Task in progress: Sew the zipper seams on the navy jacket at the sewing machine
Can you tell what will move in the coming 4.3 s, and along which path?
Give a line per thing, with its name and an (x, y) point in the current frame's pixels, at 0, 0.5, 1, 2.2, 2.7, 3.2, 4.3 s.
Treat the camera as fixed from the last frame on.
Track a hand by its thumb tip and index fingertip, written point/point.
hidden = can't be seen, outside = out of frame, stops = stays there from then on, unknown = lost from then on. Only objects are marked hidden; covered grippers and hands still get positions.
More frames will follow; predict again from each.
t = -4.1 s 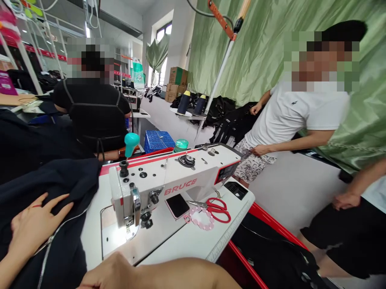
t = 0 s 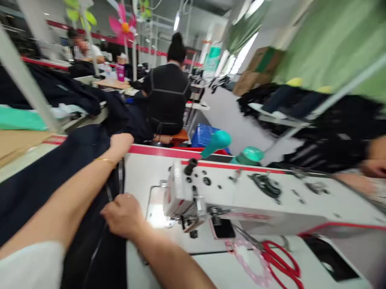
navy jacket with silver zipper: (81, 213) (93, 199) (82, 257) hidden hidden (74, 233) outside
right hand: (100, 214)/(105, 215) (103, 211)/(105, 206) (109, 201)/(109, 200) unknown

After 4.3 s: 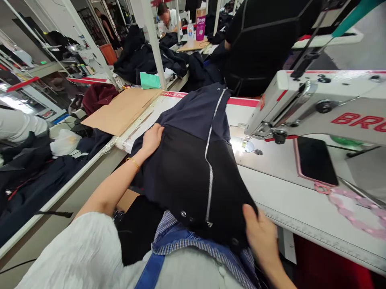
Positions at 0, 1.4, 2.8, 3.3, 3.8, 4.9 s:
navy jacket with silver zipper: (193, 161) (194, 153) (191, 145) (192, 142) (193, 139) (190, 155)
left hand: (164, 130)/(162, 132) (167, 167)/(164, 166) (204, 173)/(207, 170) unknown
right hand: (239, 205)/(234, 202) (251, 180)/(244, 170) (217, 176)/(212, 175) unknown

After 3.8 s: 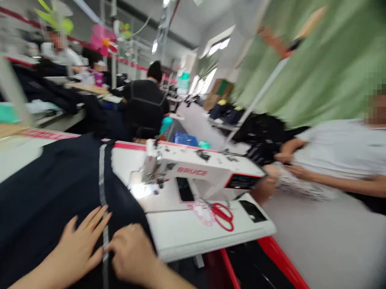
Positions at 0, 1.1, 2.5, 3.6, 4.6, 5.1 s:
navy jacket with silver zipper: (78, 205) (77, 229) (81, 200) (85, 188) (73, 219) (62, 199)
left hand: (103, 238)/(113, 217) (99, 152)/(95, 150) (95, 158)/(101, 159) (96, 152)/(97, 152) (90, 155)/(97, 150) (73, 166)/(72, 149)
right hand: (110, 257)/(110, 252) (99, 181)/(95, 172) (95, 147)/(94, 151) (91, 151)/(100, 156) (99, 155)/(99, 151) (88, 249)/(90, 219)

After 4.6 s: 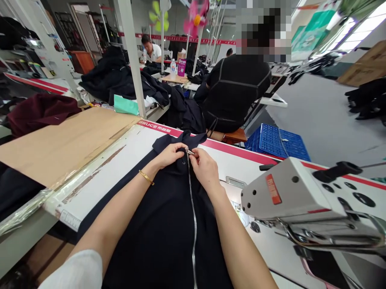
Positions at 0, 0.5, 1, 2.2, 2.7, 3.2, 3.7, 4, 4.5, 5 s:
navy jacket with silver zipper: (169, 221) (164, 199) (165, 243) (175, 187) (164, 192) (172, 196) (172, 195) (168, 209) (168, 218) (167, 218)
left hand: (182, 153)/(188, 149) (170, 163)/(169, 145) unknown
right hand: (192, 156)/(191, 151) (185, 277)/(185, 235) (184, 226)/(180, 212) (167, 222)/(168, 195) (172, 219)/(172, 196) (181, 225)/(173, 221) unknown

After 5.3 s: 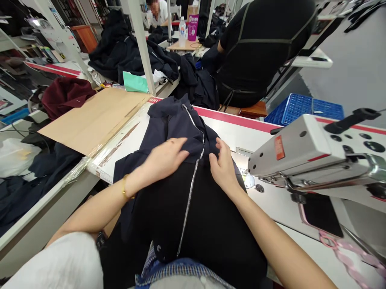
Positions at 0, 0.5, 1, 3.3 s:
navy jacket with silver zipper: (184, 177) (184, 172) (186, 173) (187, 164)
right hand: (214, 157)/(216, 141) (215, 162)/(212, 150) (214, 162)/(211, 152) (202, 140)/(201, 134)

